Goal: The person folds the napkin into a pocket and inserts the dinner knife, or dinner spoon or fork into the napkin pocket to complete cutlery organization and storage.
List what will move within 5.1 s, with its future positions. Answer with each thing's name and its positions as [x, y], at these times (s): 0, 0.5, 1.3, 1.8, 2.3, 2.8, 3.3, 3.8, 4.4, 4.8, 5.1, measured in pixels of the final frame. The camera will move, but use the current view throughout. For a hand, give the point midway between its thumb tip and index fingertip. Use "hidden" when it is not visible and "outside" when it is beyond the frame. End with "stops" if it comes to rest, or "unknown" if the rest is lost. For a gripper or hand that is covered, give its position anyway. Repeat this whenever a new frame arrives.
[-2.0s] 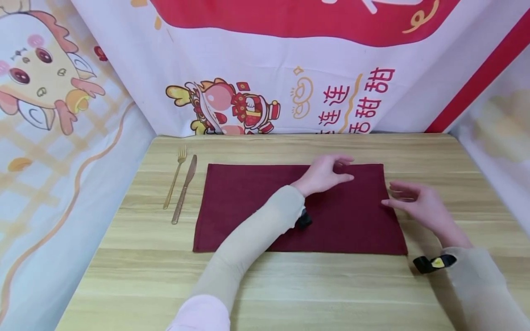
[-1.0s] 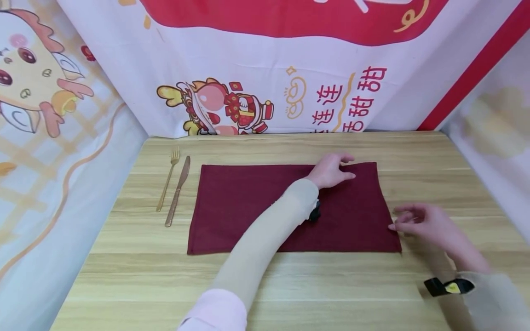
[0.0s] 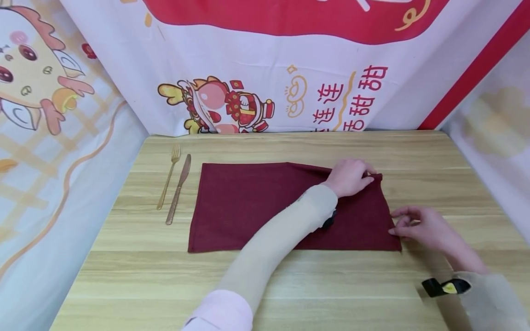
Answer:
burgundy cloth napkin: [296, 207] [295, 206] [296, 206] [300, 205] [317, 206] [333, 210] [321, 211] [305, 209] [295, 208] [290, 207] [285, 209]
left hand: [370, 175] [367, 172] [348, 160] [347, 158] [352, 154] [345, 153] [318, 152] [297, 153] [277, 152] [259, 154] [248, 159]
right hand: [386, 223] [387, 217] [376, 212] [388, 228] [412, 217] [421, 211] [373, 210] [343, 213] [320, 215] [310, 211] [293, 219]

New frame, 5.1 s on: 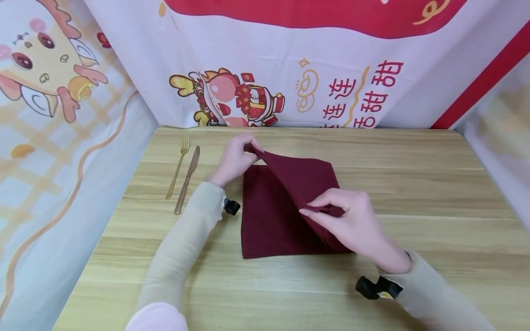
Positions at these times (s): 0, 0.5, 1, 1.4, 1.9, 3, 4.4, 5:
burgundy cloth napkin: [291, 203] [291, 201] [292, 205] [293, 206] [293, 207] [293, 208] [296, 214] [300, 190]
left hand: [256, 152] [248, 157] [247, 164] [247, 166] [247, 166] [252, 166] [261, 163] [263, 144]
right hand: [300, 213] [270, 218] [249, 233] [243, 233] [249, 241] [316, 163] [338, 176] [338, 154]

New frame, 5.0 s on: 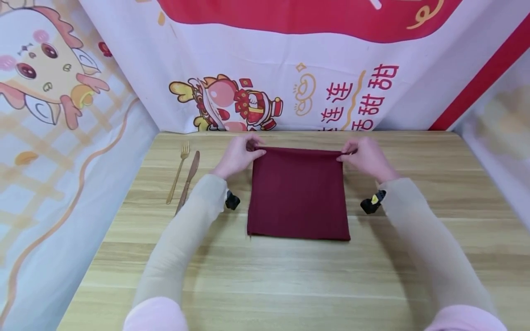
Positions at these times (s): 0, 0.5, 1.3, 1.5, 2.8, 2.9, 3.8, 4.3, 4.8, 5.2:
left hand: [262, 147] [261, 140] [264, 159] [265, 165] [260, 216] [260, 215] [256, 221] [256, 222] [261, 211] [259, 183]
right hand: [336, 157] [333, 142] [327, 164] [326, 172] [331, 219] [332, 218] [337, 227] [341, 225] [342, 215] [344, 217]

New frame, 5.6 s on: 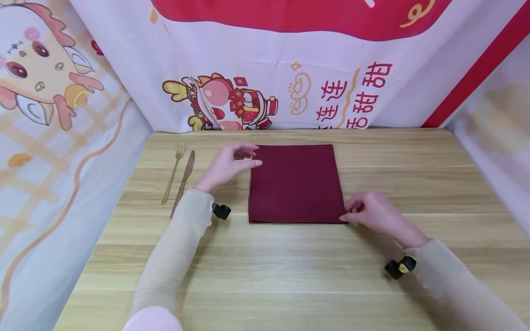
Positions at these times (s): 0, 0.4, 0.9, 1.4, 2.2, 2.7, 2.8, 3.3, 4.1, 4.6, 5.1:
burgundy cloth napkin: [295, 183] [295, 183] [295, 183] [295, 183] [296, 184] [297, 183] [297, 184] [303, 185] [305, 187] [302, 184] [300, 181]
left hand: [256, 155] [255, 146] [255, 146] [255, 149] [255, 152] [257, 145] [257, 144] [250, 152] [244, 180] [243, 192] [246, 204]
right hand: [339, 215] [339, 216] [339, 216] [340, 216] [340, 218] [343, 213] [346, 210] [357, 198] [358, 180] [349, 163] [340, 151]

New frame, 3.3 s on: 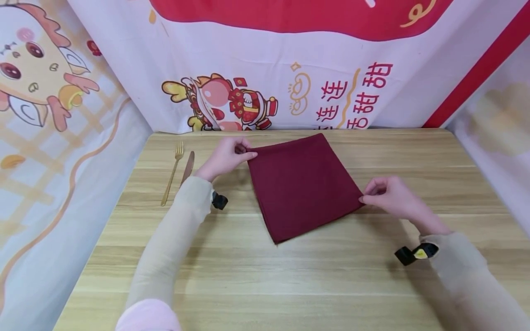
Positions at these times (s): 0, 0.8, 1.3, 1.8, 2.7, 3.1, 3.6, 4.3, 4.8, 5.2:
left hand: [250, 153] [244, 181] [243, 193] [246, 204] [246, 224] [248, 211] [251, 209] [309, 208] [336, 215] [332, 217]
right hand: [357, 199] [358, 180] [350, 164] [340, 152] [322, 146] [323, 148] [334, 167] [343, 197] [346, 214] [343, 222]

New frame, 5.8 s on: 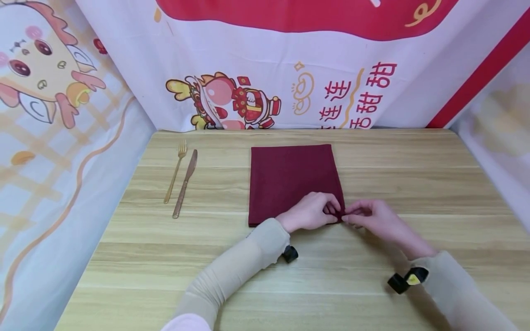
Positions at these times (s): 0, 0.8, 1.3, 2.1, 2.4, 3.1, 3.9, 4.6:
left hand: [334, 215] [332, 208] [324, 196] [302, 174] [294, 169] [276, 152] [266, 137] [259, 142]

